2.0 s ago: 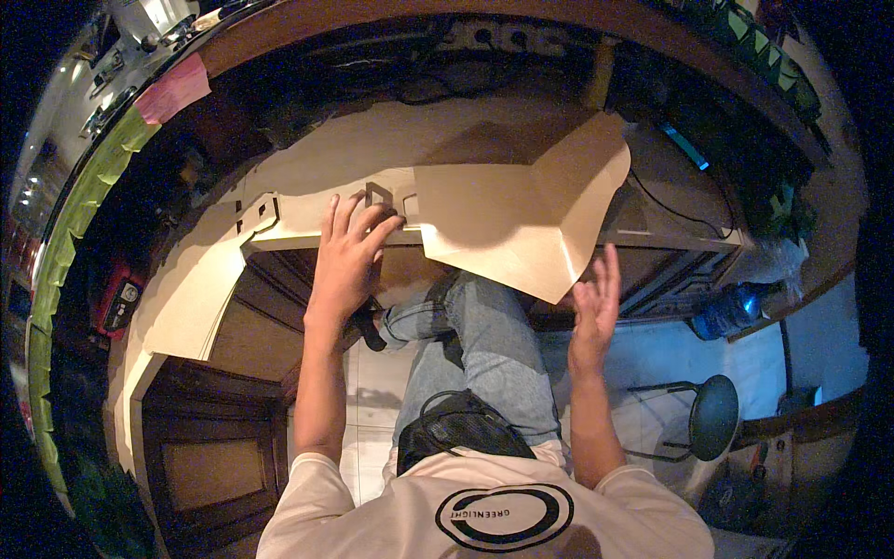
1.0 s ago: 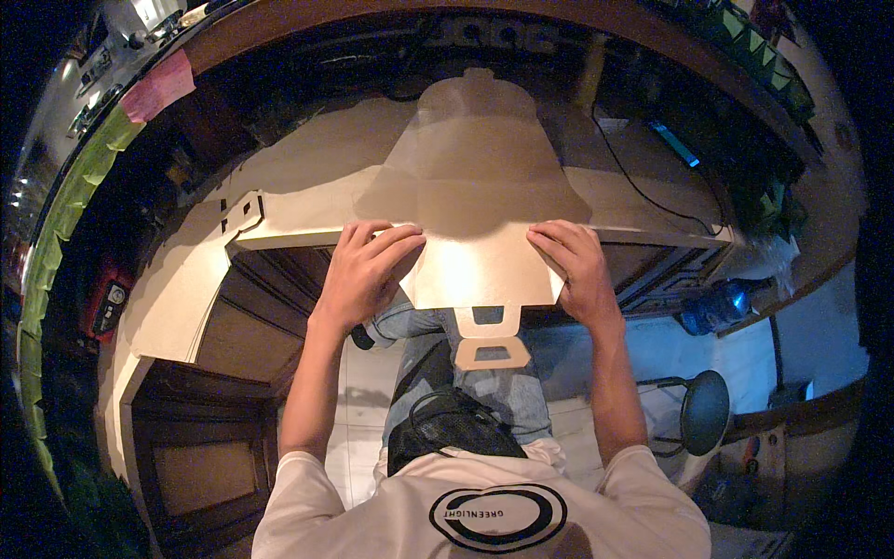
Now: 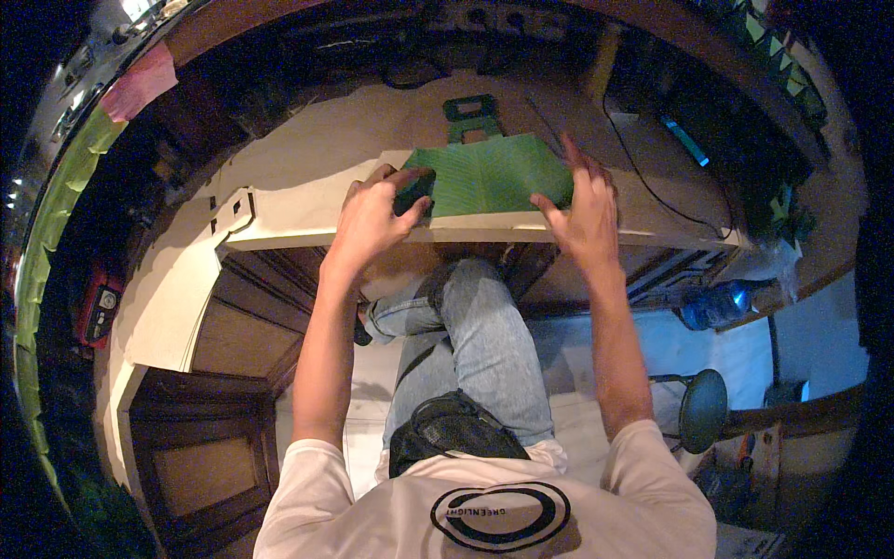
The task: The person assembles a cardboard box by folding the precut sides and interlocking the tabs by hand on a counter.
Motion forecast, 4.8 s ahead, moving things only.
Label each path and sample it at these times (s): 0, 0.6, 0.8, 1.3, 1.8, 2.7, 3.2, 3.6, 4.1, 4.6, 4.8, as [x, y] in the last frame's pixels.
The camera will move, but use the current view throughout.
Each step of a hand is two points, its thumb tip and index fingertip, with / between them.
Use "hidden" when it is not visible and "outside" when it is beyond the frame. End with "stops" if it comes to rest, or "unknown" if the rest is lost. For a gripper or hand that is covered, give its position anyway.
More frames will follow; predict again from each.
green and tan cardboard box blank: [486, 179] [493, 183] [488, 183] [491, 182] [492, 181] [528, 220] [521, 240] [502, 255] [508, 264] stops
left hand: [422, 199]/[414, 158] [415, 205]/[420, 180] [414, 205]/[418, 178] [398, 204]/[416, 177] [401, 205]/[419, 177] [513, 252]/[527, 197] [535, 239]/[538, 189] [530, 243]/[522, 175] [536, 238]/[521, 173] stops
right hand: [538, 203]/[564, 143] [492, 265]/[491, 208] [538, 263]/[544, 207] [485, 258]/[489, 208] [499, 261]/[496, 208] [671, 216]/[652, 180] [676, 178]/[635, 159] [665, 173]/[619, 146] [618, 129]/[563, 139] [579, 108]/[535, 129] [553, 111]/[519, 145]

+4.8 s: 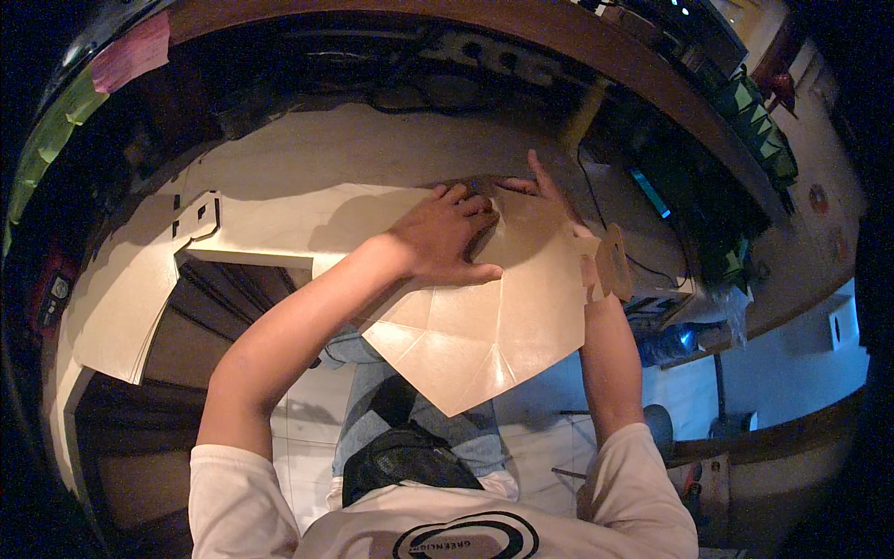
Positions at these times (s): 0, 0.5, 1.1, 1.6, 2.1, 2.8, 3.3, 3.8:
green and tan cardboard box blank: [468, 300] [466, 296] [461, 291] [465, 292] [470, 291] [475, 293] [456, 287] [450, 292]
left hand: [496, 276]/[492, 215] [488, 226]/[484, 199] [481, 232]/[479, 209] [482, 234]/[482, 180] [489, 234]/[490, 178] [512, 216]/[508, 192] [487, 205]/[475, 185] [494, 219]/[490, 188]
right hand: [530, 156]/[490, 185] [529, 206]/[508, 206] [478, 181]/[475, 183] [490, 187]/[484, 190] [498, 195]/[494, 184] [478, 199]/[479, 168] [481, 170]/[477, 177] [476, 179]/[470, 173]

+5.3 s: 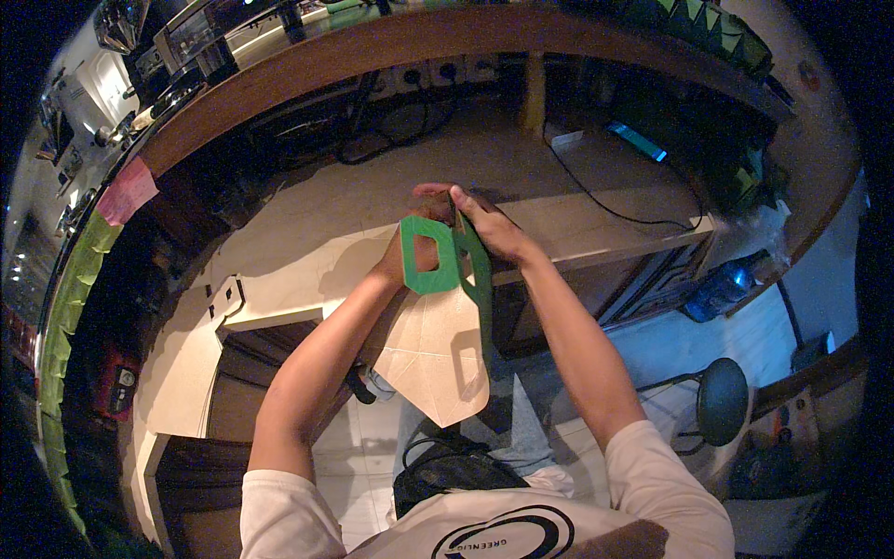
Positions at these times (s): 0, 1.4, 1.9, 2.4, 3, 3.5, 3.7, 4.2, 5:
green and tan cardboard box blank: [440, 319] [415, 315] [404, 311] [408, 312] [411, 310] [410, 311] [405, 312] [401, 306] [421, 323]
left hand: [458, 240]/[458, 224] [436, 253]/[433, 236] [188, 458]/[159, 408] unknown
right hand: [446, 194]/[417, 194] [423, 205]/[414, 204] [417, 214]/[410, 194] [424, 213]/[413, 198] [427, 212]/[409, 194] [423, 204]/[419, 198] [425, 213]/[416, 201] [433, 202]/[424, 200] [506, 256]/[496, 227]

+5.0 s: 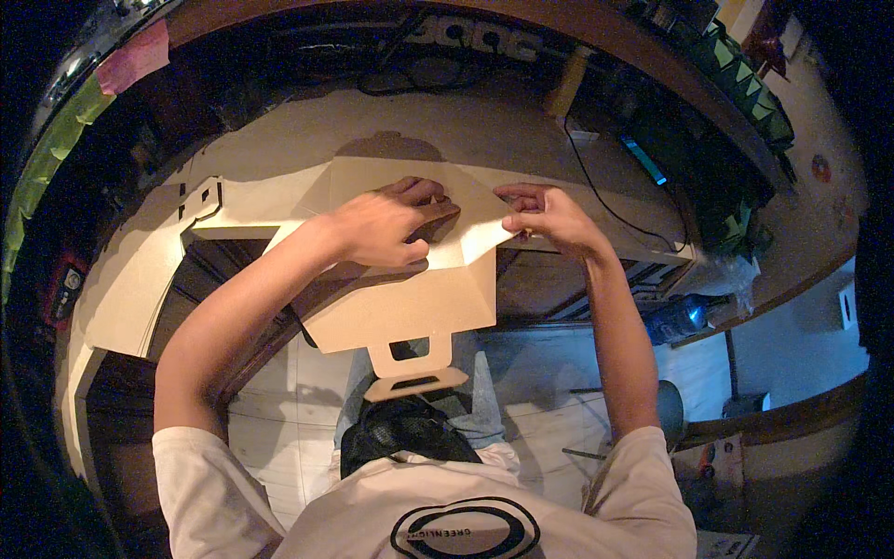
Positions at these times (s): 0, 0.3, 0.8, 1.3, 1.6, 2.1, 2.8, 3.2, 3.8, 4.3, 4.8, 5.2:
green and tan cardboard box blank: [405, 268] [397, 265] [407, 230] [406, 229] [404, 228] [402, 222] [387, 186] [386, 181] [406, 180] [405, 183] [413, 179] [413, 176]
left hand: [416, 245]/[449, 206] [415, 240]/[449, 200] [410, 210]/[446, 181] [420, 215]/[446, 191] [421, 218]/[445, 194] [482, 188]/[449, 183] [435, 224]/[435, 208] [433, 222]/[430, 210] [425, 235]/[425, 225] [428, 235]/[410, 233] [450, 230]/[442, 222] [453, 222]/[433, 220]
right hand: [506, 223]/[499, 194] [490, 219]/[493, 214] [477, 200]/[484, 192] [480, 215]/[477, 202] [481, 211]/[483, 197] [486, 214]/[482, 202] [484, 262]/[471, 231] [453, 262]/[450, 236] [453, 278]/[448, 236] [457, 298]/[451, 271] [459, 283]/[453, 252] [460, 279]/[454, 253]

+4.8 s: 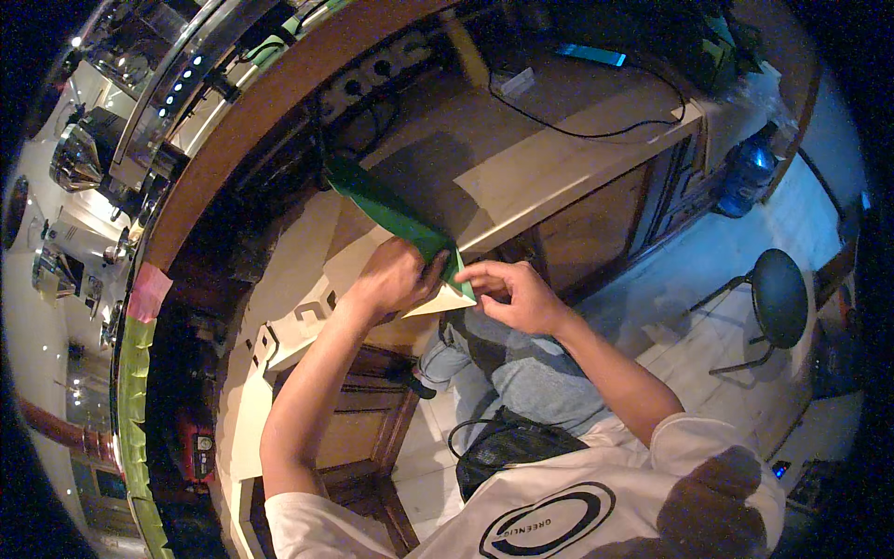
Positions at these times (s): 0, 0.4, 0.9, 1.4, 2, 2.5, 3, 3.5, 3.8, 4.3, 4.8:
green and tan cardboard box blank: [384, 245] [385, 241] [407, 256] [440, 310] [463, 356] [489, 357] [468, 358] [471, 367] [490, 356] [475, 309] [482, 289]
left hand: [444, 261]/[438, 257] [442, 253]/[432, 258] [258, 339]/[282, 298] [324, 384]/[329, 348] [338, 422]/[331, 390] [375, 401]/[366, 361] [365, 413]/[351, 376] [365, 410]/[356, 374] [365, 399]/[368, 361] [323, 287]/[347, 270] [438, 310]/[414, 257]
right hand: [482, 299]/[458, 278] [483, 293]/[463, 276] [473, 325]/[472, 262] [567, 312]/[574, 298] [551, 298]/[540, 256] [602, 327]/[577, 255] [563, 366]/[539, 273] [587, 311]/[556, 298] [634, 279]/[592, 292] [583, 314]/[575, 296] [541, 378]/[555, 318]

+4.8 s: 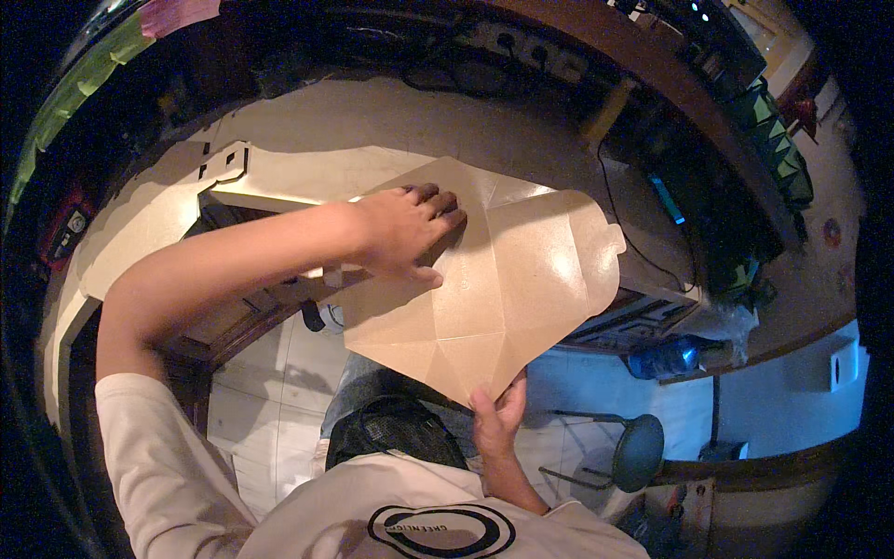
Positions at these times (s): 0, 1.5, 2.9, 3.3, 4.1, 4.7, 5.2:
green and tan cardboard box blank: [468, 279] [472, 298] [470, 294] [469, 294] [463, 298] [440, 283] [417, 264]
left hand: [439, 270]/[453, 209] [495, 268]/[490, 198] [494, 243]/[487, 189] [496, 244]/[494, 215] [492, 212]/[494, 195] [477, 215]/[476, 198] [482, 179]/[480, 164]
right hand: [484, 390]/[513, 348] [572, 160]/[515, 158] [516, 192]/[507, 178] [512, 201]/[506, 185] [498, 194]/[497, 177] [491, 154]/[484, 167] [507, 155]/[494, 165]

